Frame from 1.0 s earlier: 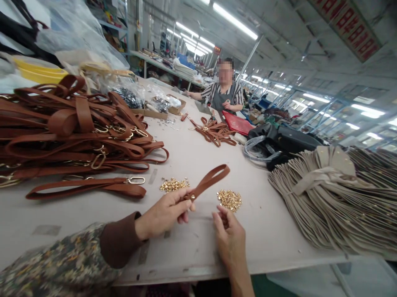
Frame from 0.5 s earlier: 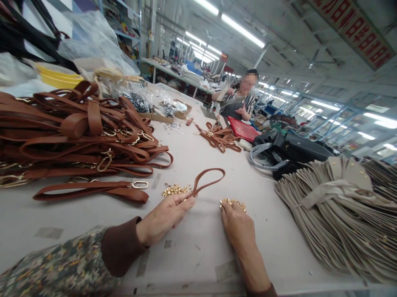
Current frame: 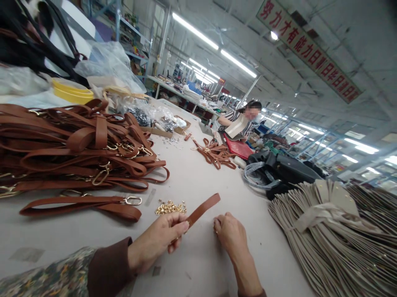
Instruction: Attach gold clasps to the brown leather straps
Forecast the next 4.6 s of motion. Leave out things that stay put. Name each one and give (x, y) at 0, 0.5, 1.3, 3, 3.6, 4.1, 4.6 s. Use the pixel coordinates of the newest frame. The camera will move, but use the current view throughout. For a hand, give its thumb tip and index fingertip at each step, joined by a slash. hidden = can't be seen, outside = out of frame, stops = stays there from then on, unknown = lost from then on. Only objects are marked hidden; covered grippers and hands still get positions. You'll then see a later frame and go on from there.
brown leather strap with gold clasp: (197, 214) (203, 215) (204, 222) hidden hidden hidden hidden
brown leather strap with gold clasp: (78, 203) (78, 203) (78, 203) (78, 203) (98, 202) (89, 198) (84, 205)
left hand: (195, 223)/(186, 229) (195, 231)/(189, 234) (192, 233)/(189, 237) (171, 246)/(176, 240) (84, 210)/(94, 200) (74, 203)/(81, 197) (79, 214)/(85, 204)
right hand: (220, 218)/(218, 227) (220, 221)/(216, 227) (214, 240)/(212, 238) unknown

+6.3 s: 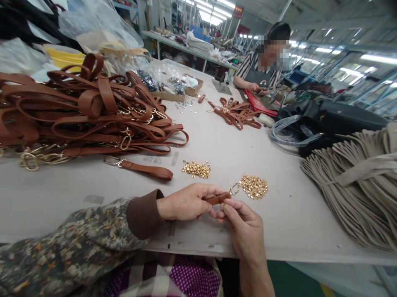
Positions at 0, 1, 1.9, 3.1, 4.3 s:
brown leather strap with gold clasp: (214, 200) (216, 203) (202, 198) (202, 183) (201, 183)
left hand: (216, 215)/(233, 203) (210, 214)/(234, 210) (219, 193)/(219, 197) (216, 181)/(214, 186) (211, 184)/(216, 185)
right hand: (225, 206)/(224, 203) (221, 205)/(225, 210) (242, 180)/(241, 183) (238, 174)/(235, 175) (219, 189)/(215, 185)

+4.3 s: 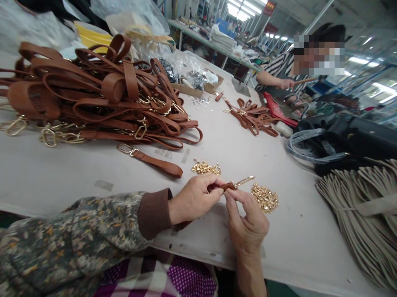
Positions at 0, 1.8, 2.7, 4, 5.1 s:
brown leather strap with gold clasp: (153, 162) (158, 149) (232, 176) (233, 196) (234, 194)
left hand: (222, 191)/(228, 192) (146, 154)/(149, 149) (224, 191)/(229, 177) (216, 207)/(218, 210) (217, 206)/(222, 211)
right hand: (231, 197)/(228, 193) (233, 245)/(233, 225) (227, 202)/(224, 197) (219, 209)/(219, 203) (222, 203)/(224, 208)

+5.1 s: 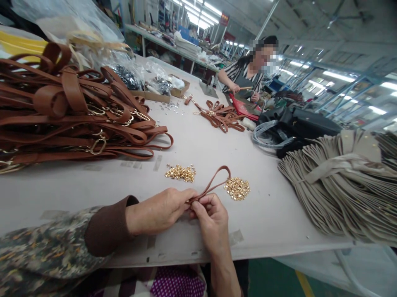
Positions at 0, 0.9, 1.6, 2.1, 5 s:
brown leather strap with gold clasp: (207, 190) (200, 177) (206, 187) (209, 187) hidden
left hand: (191, 205)/(196, 209) (195, 186)/(200, 184) (196, 195)/(195, 197) (194, 197)/(198, 199) (186, 164)/(185, 158)
right hand: (194, 201)/(198, 206) (229, 186)/(225, 189) (202, 201)/(199, 197) (200, 203)/(196, 198) unknown

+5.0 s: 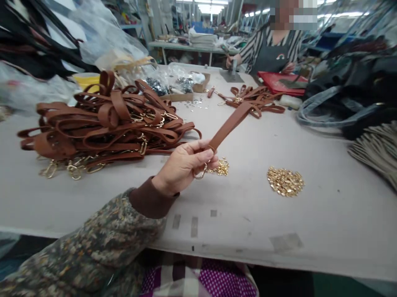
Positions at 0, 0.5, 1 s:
brown leather strap with gold clasp: (223, 134) (198, 136) (206, 143)
left hand: (213, 152)/(212, 146) (199, 145)/(199, 148) (209, 152)/(210, 152)

